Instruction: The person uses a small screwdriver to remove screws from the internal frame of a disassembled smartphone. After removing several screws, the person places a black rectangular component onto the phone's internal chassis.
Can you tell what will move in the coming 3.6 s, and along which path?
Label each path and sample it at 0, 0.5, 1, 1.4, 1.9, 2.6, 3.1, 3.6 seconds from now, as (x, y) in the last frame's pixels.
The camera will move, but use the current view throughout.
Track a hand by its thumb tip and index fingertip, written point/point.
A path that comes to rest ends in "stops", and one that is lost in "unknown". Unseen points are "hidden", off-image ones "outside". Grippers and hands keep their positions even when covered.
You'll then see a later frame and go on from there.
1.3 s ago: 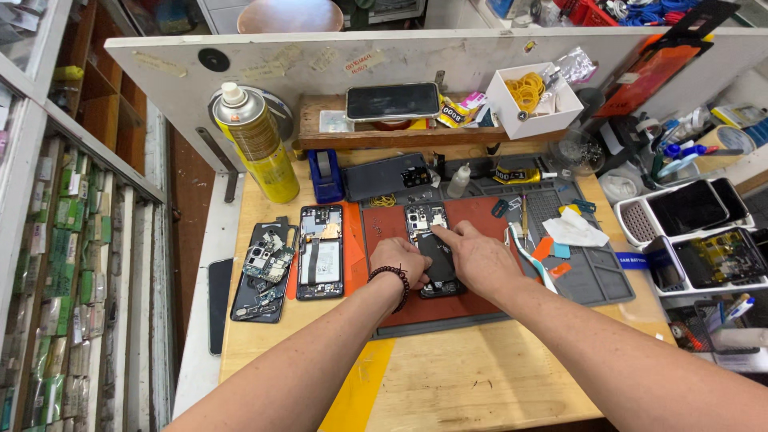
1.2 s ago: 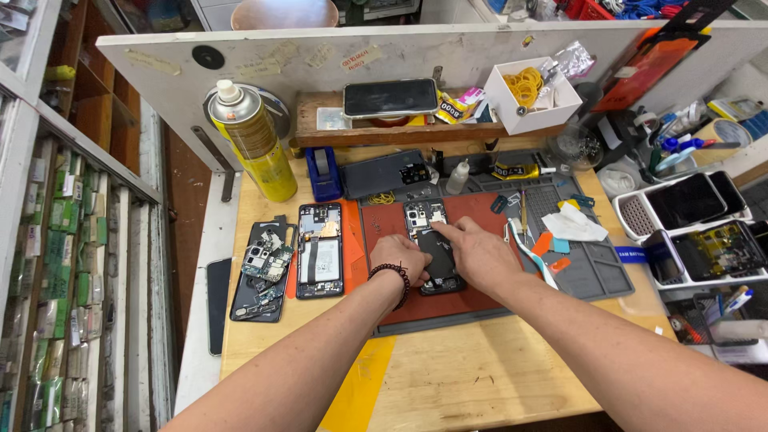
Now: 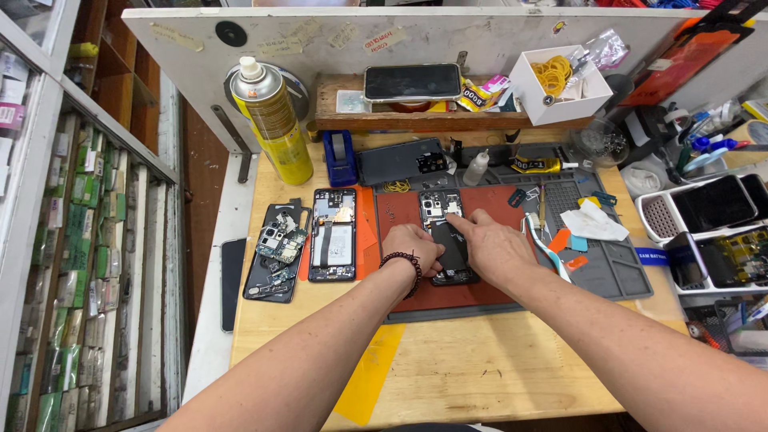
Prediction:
right hand: (475, 243)/(450, 217) (461, 239)/(446, 217) (468, 236)/(450, 218) (469, 244)/(443, 214) (462, 238)/(443, 215) (469, 242)/(444, 214) (458, 232)/(451, 221) (461, 239)/(448, 219)

